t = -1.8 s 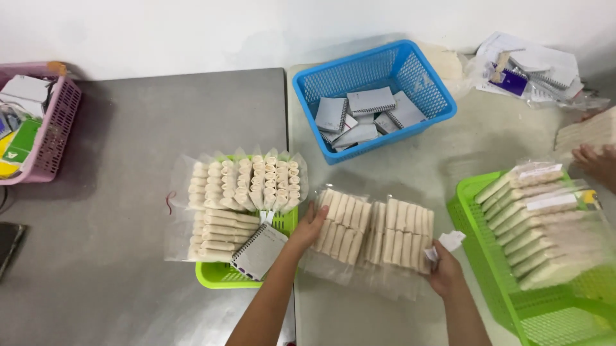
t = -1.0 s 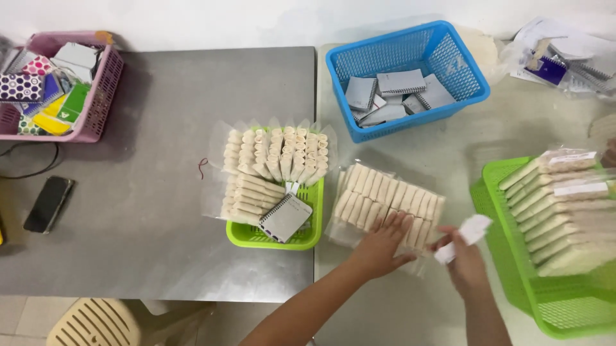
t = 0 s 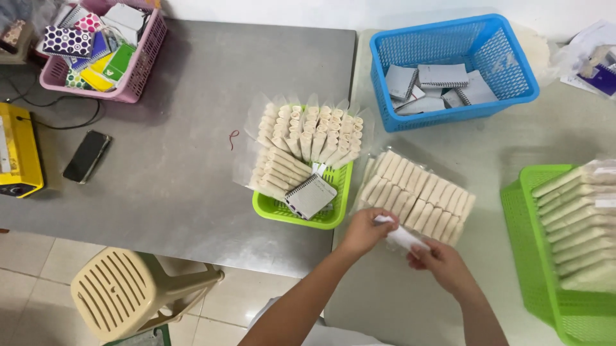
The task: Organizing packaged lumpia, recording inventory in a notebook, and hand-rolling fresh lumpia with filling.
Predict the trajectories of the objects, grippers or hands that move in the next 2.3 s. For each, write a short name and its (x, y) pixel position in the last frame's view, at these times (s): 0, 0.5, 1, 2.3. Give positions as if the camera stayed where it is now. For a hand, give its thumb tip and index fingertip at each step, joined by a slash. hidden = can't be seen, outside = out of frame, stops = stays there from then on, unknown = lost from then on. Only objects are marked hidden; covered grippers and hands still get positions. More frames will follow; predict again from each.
white paper label strips: (401, 235) (422, 197) (415, 206) (415, 206)
small green basket with lumpia packs and a notebook: (303, 165) (303, 165) (303, 165) (276, 251)
left hand: (396, 225)/(398, 222) (407, 188)/(404, 180) (270, 217)/(250, 229) (200, 229)/(244, 234)
right hand: (414, 247)/(408, 251) (434, 206)/(435, 205) (462, 229)/(457, 221) (314, 280)/(311, 274)

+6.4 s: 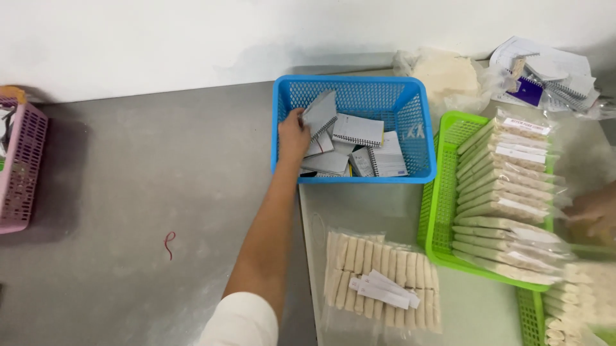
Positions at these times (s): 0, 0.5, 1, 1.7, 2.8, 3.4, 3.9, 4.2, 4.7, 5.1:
small lined spiral notebook: (320, 113) (348, 189) (315, 326) (265, 272) outside (335, 277) outside outside outside outside
left hand: (305, 125)/(301, 110) (311, 192)/(305, 127) (286, 299)/(303, 254) (257, 278)/(259, 267) (322, 345)/(324, 329) (325, 270)/(328, 263) outside outside outside outside

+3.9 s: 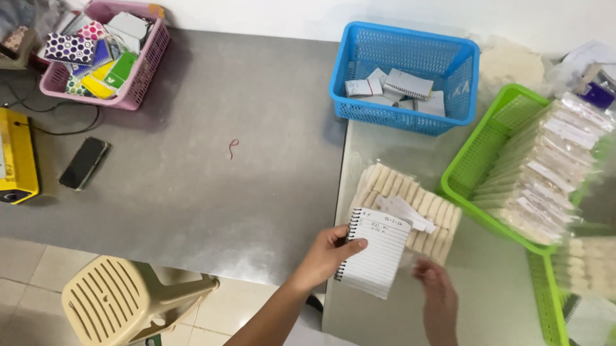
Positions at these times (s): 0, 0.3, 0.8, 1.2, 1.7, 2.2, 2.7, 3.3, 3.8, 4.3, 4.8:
small lined spiral notebook: (373, 252) (359, 275) (335, 289) (336, 291) (346, 282) (349, 277) (351, 275) (354, 286) (349, 292) stops
left hand: (365, 241)/(372, 235) (348, 264)/(357, 258) (318, 259)/(305, 268) (327, 269)/(320, 276) (333, 265)/(335, 266) (337, 260)/(338, 262) (336, 255)/(342, 255) (339, 266)/(345, 263) (334, 260)/(337, 265) (340, 259)/(346, 260) (346, 286)/(352, 283)
right hand: (431, 271)/(422, 262) (379, 286)/(371, 276) (350, 298)/(347, 287) (386, 299)/(389, 284) (394, 314)/(408, 301) (403, 310)/(415, 293) (388, 309)/(397, 293) (382, 292)/(365, 276) (361, 305)/(356, 293) stops

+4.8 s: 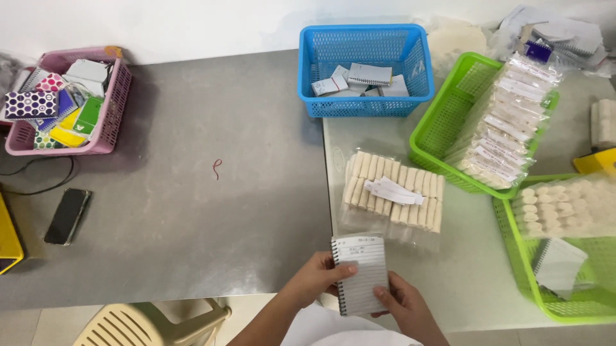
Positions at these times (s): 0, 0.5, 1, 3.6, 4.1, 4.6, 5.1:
small lined spiral notebook: (360, 275) (241, 237) (258, 277) (280, 236) (286, 236) (235, 231) (244, 244)
clear ballpoint pen with black cap: hidden hidden hidden (347, 229) (325, 228) (287, 227) (305, 250)
left hand: (356, 267)/(361, 265) (240, 242)/(243, 239) (256, 275)/(258, 278) (247, 242)/(248, 236) (280, 235)/(280, 234) (228, 232)/(246, 225) (246, 243)/(262, 244)
right hand: (376, 288)/(368, 276) (427, 265)/(419, 262) (365, 270)/(356, 264) (338, 237)/(343, 230) (304, 239)/(307, 238) (260, 242)/(262, 236) (307, 232)/(287, 247)

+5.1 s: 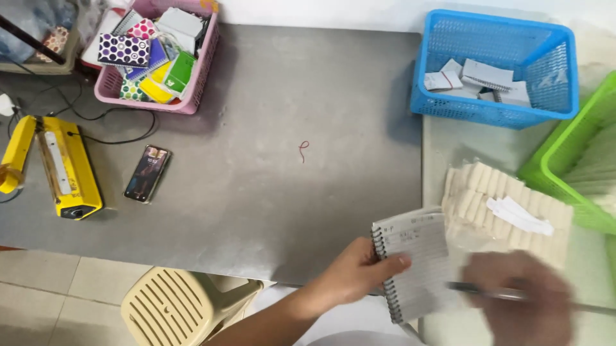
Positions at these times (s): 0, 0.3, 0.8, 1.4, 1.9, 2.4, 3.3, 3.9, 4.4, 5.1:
small lined spiral notebook: (414, 264) (435, 283) (409, 269) (428, 285) (446, 304) (447, 306) (452, 306) (449, 306) (450, 307) (453, 310)
clear ballpoint pen with black cap: (525, 296) (530, 294) (521, 300) (511, 306) (566, 332) (550, 338) (556, 337) stops
left hand: (406, 260)/(415, 262) (425, 277)/(405, 292) (397, 260)/(398, 273) (424, 268)/(418, 284) (436, 287)/(420, 306) (438, 291)/(412, 307) stops
right hand: (532, 276)/(483, 282) (438, 284)/(461, 283) (575, 300)/(593, 251) (500, 282)/(443, 259) (460, 271)/(496, 308) (455, 273)/(487, 312) (465, 270)/(496, 310) (467, 258)/(491, 313) (464, 265)/(493, 309) (468, 262)/(500, 307)

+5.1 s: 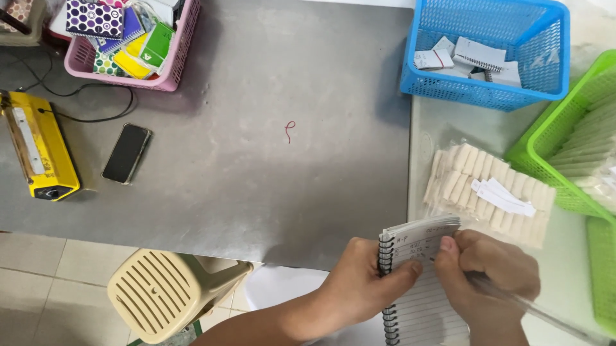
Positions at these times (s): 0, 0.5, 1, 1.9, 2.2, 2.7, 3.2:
small lined spiral notebook: (423, 283) (429, 264) (434, 276) (433, 275) (432, 272) (436, 258) (524, 202)
clear ballpoint pen with black cap: (525, 305) (551, 307) (532, 306) (517, 304) (529, 300) (503, 295) (558, 246)
left hand: (414, 263)/(387, 278) (427, 252)/(422, 261) (419, 273)/(401, 281) (422, 272)/(395, 280) (417, 270)/(395, 276) (430, 254)/(435, 252) (388, 262)/(389, 254)
right hand: (442, 236)/(471, 280) (498, 270)/(504, 283) (436, 256)/(462, 286) (432, 247)/(454, 284) (432, 241)/(448, 271) (457, 281)/(439, 263) (515, 230)/(520, 236)

